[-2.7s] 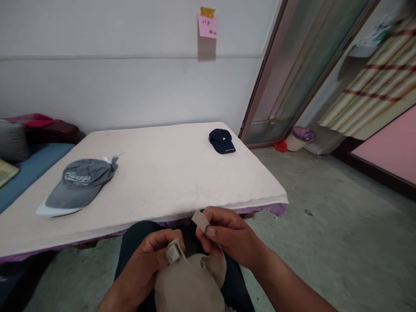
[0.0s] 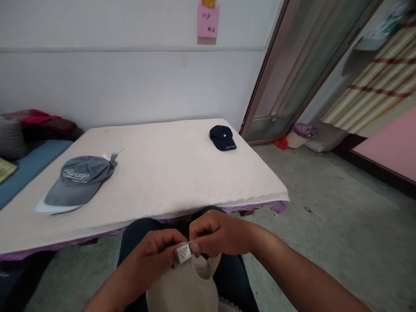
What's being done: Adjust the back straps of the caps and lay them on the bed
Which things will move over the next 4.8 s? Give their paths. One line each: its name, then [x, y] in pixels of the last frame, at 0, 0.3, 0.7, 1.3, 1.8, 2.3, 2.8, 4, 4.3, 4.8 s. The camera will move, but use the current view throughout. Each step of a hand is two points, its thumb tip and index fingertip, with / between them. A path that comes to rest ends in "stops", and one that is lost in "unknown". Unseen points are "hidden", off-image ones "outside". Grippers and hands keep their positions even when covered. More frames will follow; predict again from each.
beige baseball cap: [183, 286] [180, 285] [180, 286] [183, 282] [181, 283] [183, 282] [185, 285] [195, 281] stops
left hand: [190, 246]/[188, 256] [186, 241]/[174, 243] [186, 247]/[178, 246] [190, 254]/[182, 243] [181, 238]/[176, 245] [184, 238]/[174, 246] [187, 242]/[177, 250] [183, 246]/[173, 249] [190, 237]/[187, 251] [191, 238]/[193, 250]
right hand: [192, 251]/[201, 253] [190, 244]/[188, 238] [188, 248]/[185, 234] [193, 232]/[184, 236] [184, 251]/[182, 240] [190, 254]/[191, 241] [190, 258]/[186, 242] [195, 253]/[192, 239] [194, 251]/[193, 237] [195, 258]/[188, 240]

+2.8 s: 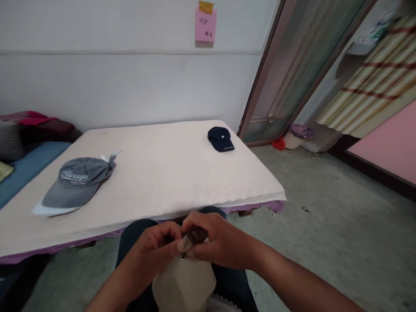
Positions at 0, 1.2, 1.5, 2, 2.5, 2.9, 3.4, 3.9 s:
beige baseball cap: [185, 281] [194, 277] [194, 277] [193, 279] [195, 277] [194, 278] [193, 280] [195, 276]
left hand: [186, 240]/[176, 249] [182, 244]/[172, 247] [189, 235]/[186, 249] [190, 236]/[192, 248] [190, 236]/[188, 253] [192, 241]/[193, 249] [194, 241]/[181, 241] [187, 245]/[189, 238]
right hand: [189, 255]/[185, 240] [194, 251]/[191, 237] [193, 248]/[192, 235] [194, 255]/[187, 238] [197, 241]/[195, 236] [196, 241]/[195, 238] [192, 259]/[190, 240] [194, 243]/[196, 232]

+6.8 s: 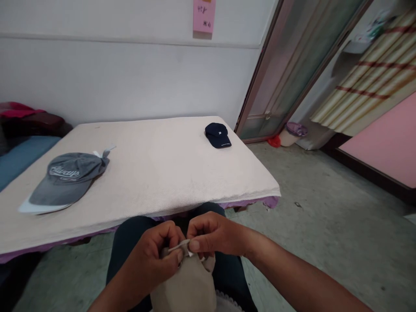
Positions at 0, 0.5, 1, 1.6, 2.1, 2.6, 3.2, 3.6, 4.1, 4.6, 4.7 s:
beige baseball cap: [185, 283] [185, 277] [190, 274] [194, 272] [193, 277] [194, 274] [195, 273] [194, 275] [189, 257] [197, 260] [191, 254]
left hand: [182, 250]/[170, 252] [184, 241]/[170, 246] [185, 239]/[171, 244] [186, 240]/[179, 253] [189, 240]/[179, 251] [187, 239]/[177, 247] [189, 245]/[173, 255] [187, 246]/[173, 253] [168, 218]/[165, 219] [177, 234]/[184, 232] [168, 228]/[173, 222]
right hand: [188, 248]/[194, 248] [183, 238]/[192, 244] [192, 248]/[186, 237] [197, 238]/[198, 241] [197, 242]/[197, 252] [199, 249]/[186, 233] [195, 242]/[193, 235] [189, 246]/[190, 236] [191, 235]/[188, 233] [198, 205]/[201, 220] [198, 204]/[198, 219]

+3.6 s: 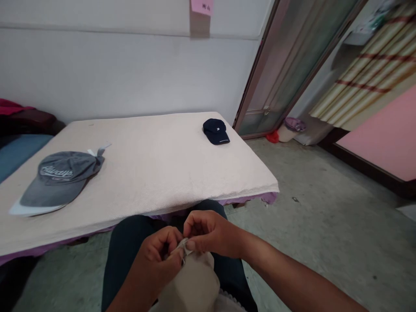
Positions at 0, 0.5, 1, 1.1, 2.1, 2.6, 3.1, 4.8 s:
beige baseball cap: [190, 281] [184, 262] [192, 264] [186, 257] [172, 195] [170, 188] [170, 183] [188, 133]
left hand: [184, 247]/[168, 256] [163, 220]/[161, 220] [173, 236]/[180, 233] [163, 230]/[169, 223] [135, 181]/[144, 173] [158, 189]/[160, 185] [157, 189]/[160, 186] [97, 185]/[101, 184]
right hand: [185, 250]/[187, 238] [187, 237]/[185, 234] [194, 206]/[198, 221] [195, 204]/[194, 220] [196, 171]/[194, 170] [187, 172]/[186, 176] [190, 189]/[186, 189] [190, 167]/[189, 167]

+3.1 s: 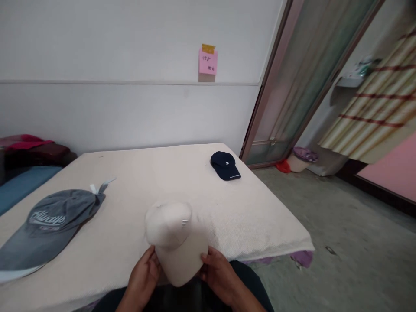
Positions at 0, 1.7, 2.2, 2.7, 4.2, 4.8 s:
beige baseball cap: [176, 238] [197, 167] stops
gray cap with white lettering: [51, 225] [51, 225] [56, 221] [61, 218] outside outside
left hand: [159, 246]/[163, 240] [88, 238]/[94, 235] unknown
right hand: [201, 255]/[196, 250] [199, 211]/[198, 211] [198, 213]/[196, 212] [198, 213]/[196, 212] outside outside

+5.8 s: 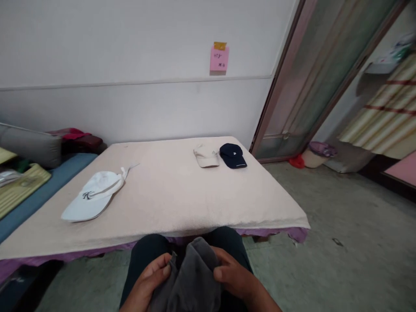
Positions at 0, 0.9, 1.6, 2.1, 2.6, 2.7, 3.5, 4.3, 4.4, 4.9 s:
gray cap with white lettering: [190, 279] [204, 299] [211, 310] [208, 307] outside outside outside outside outside outside
left hand: [174, 263]/[176, 259] [171, 255]/[181, 250] [180, 267]/[183, 250] [175, 256]/[181, 250] [180, 259]/[180, 260] [185, 264]/[185, 266] [203, 276]/[200, 283] [200, 272]/[198, 279] [198, 270]/[197, 274] [195, 270]/[195, 269]
right hand: [216, 274]/[194, 260] [227, 252]/[222, 255] [234, 257]/[229, 260] [239, 254]/[231, 259] [228, 269]/[223, 273] [218, 272]/[214, 276] [202, 284]/[206, 277] [211, 268]/[210, 279] [216, 259]/[210, 274] [227, 254]/[215, 266]

